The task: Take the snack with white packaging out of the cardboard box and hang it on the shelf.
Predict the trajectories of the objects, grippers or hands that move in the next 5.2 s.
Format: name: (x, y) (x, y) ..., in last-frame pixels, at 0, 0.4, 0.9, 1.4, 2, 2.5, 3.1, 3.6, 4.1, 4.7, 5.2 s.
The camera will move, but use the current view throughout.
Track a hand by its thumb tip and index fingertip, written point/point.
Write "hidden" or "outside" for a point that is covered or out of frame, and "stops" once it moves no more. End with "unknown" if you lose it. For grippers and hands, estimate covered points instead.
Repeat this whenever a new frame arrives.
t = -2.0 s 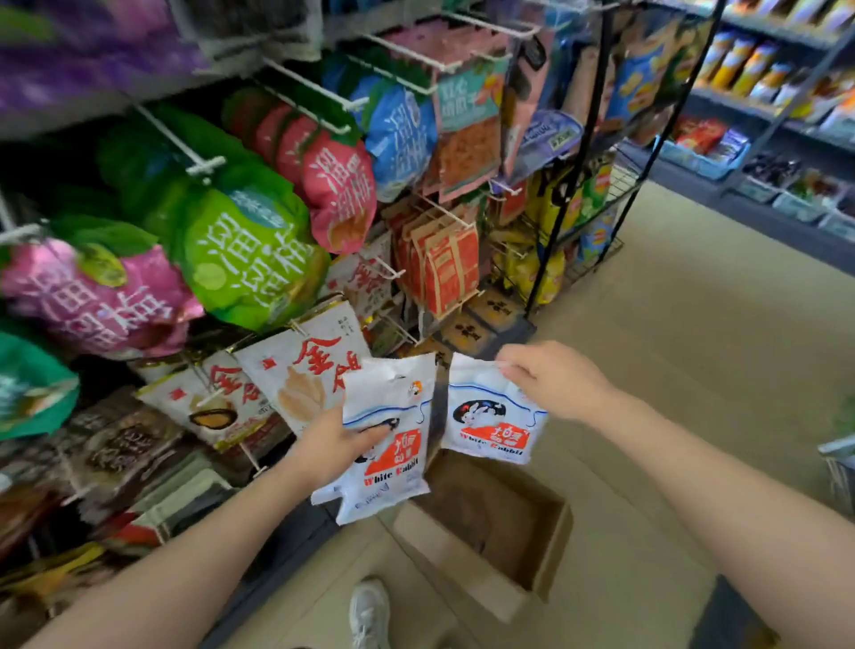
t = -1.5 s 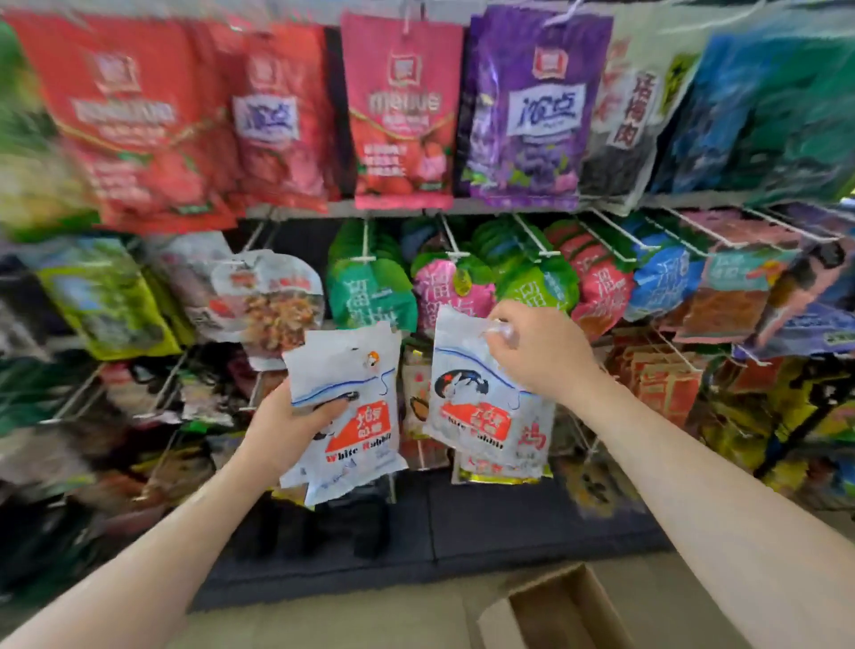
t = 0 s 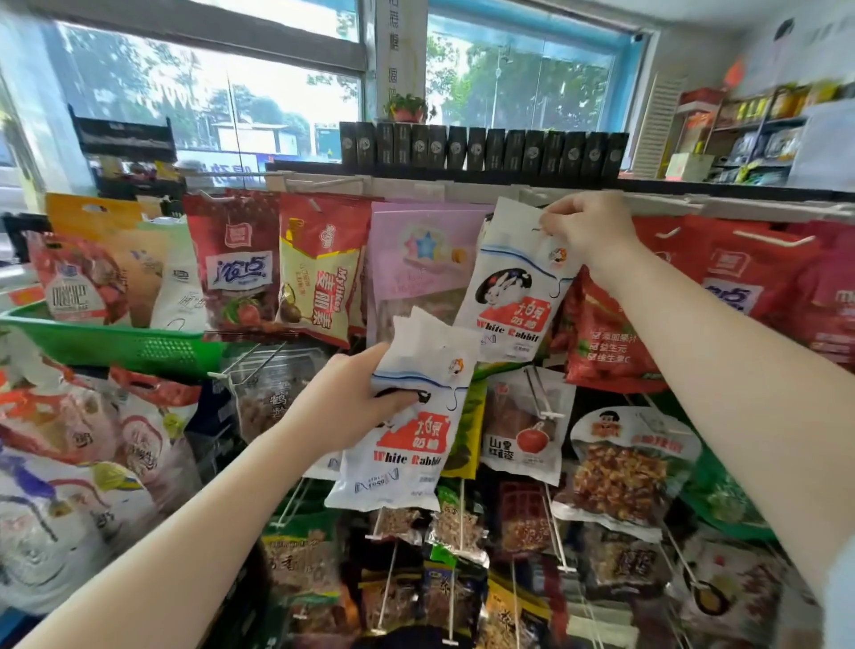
white White Rabbit candy bag: (421, 391) (450, 361) (436, 381) (478, 368) (526, 320) (509, 276) (504, 285) (519, 267) hidden hidden hidden
white White Rabbit candy bag: (403, 426) (435, 391) (422, 410) (444, 423) (417, 398) (413, 410) (400, 404) (456, 365) (526, 300) (523, 294) (521, 284)
left hand: (417, 393)/(419, 365) (445, 365)/(450, 336) (429, 380)/(439, 352) (451, 388)/(466, 358) (414, 380)/(423, 363) (414, 360)/(418, 340) (408, 357)/(416, 343) (458, 320)/(462, 303) (509, 359)/(491, 314) (514, 360)/(479, 342) (521, 345)/(484, 302)
right hand: (538, 216)/(535, 214) (525, 221)/(525, 217) (553, 209)/(561, 186) (486, 326)/(497, 350) (536, 252)/(528, 248) (541, 208)/(537, 209) (521, 213)/(524, 211) (534, 254)/(532, 248) (535, 231)/(536, 227) (533, 214)/(532, 214) (527, 264)/(545, 227)

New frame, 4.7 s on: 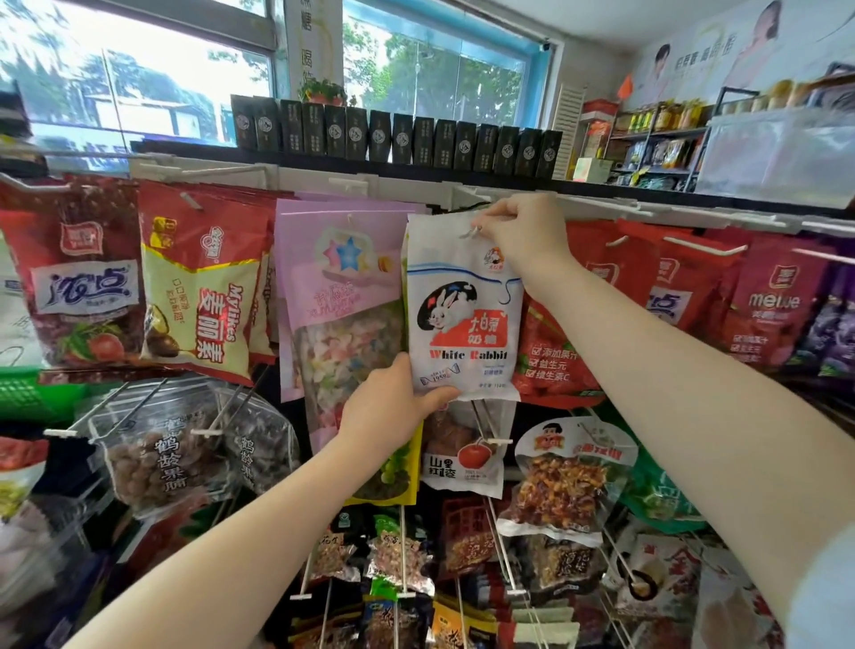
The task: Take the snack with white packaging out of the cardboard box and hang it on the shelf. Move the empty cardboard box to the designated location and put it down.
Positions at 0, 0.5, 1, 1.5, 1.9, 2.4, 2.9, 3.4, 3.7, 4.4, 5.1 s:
white White Rabbit candy bag: (464, 306) (461, 295) (458, 290) (453, 290) (453, 290) (453, 290) hidden hidden hidden hidden hidden
left hand: (458, 386)/(417, 365) (465, 366)/(420, 317) (449, 356)/(409, 316) (517, 361)/(502, 321) (719, 443)/(691, 395) outside outside outside outside outside outside
right hand: (472, 217)/(471, 217) (468, 275)/(486, 232) (457, 276)/(478, 216) (621, 404)/(622, 370) outside outside outside outside outside outside unknown

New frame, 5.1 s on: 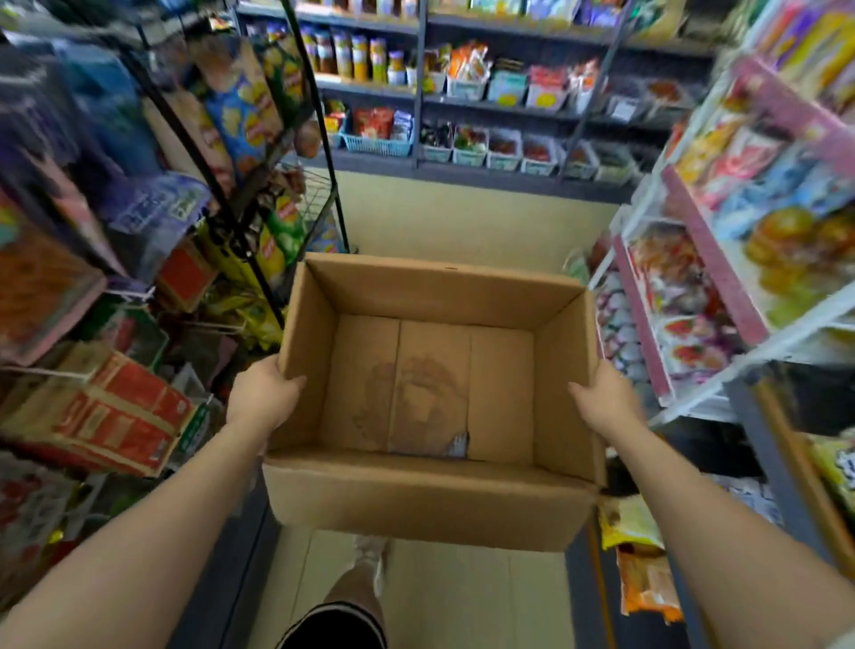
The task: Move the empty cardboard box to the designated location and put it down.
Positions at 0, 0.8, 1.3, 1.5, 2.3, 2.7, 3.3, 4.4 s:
open brown cardboard box: (434, 399) (441, 163) (433, 87) (407, 76) (278, 31) (187, 24) outside outside
left hand: (304, 371)/(292, 367) (369, 137)/(360, 140) (374, 77)/(366, 84) (354, 71)/(348, 78) (244, 27)/(244, 31) (153, 23)/(154, 29) outside outside
right hand: (569, 384)/(585, 383) (520, 145)/(524, 144) (486, 60)/(489, 59) (450, 48)/(452, 49) (290, 4)/(290, 3) outside outside outside

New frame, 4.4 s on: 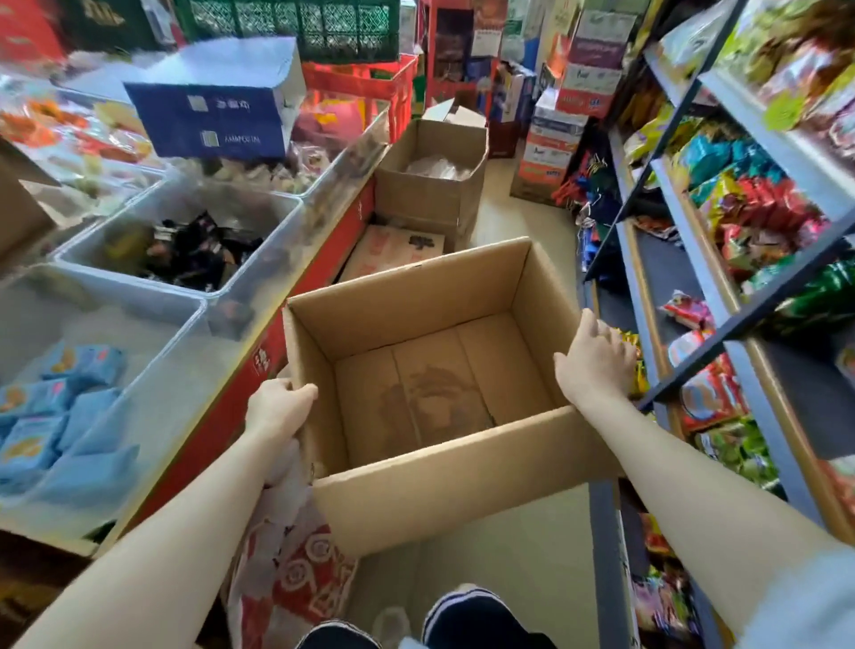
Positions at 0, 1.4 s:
open brown cardboard box: (448, 391) (398, 219)
left hand: (312, 388)/(315, 399) (384, 249)/(363, 268)
right hand: (564, 349)/(590, 312) (431, 243)/(445, 240)

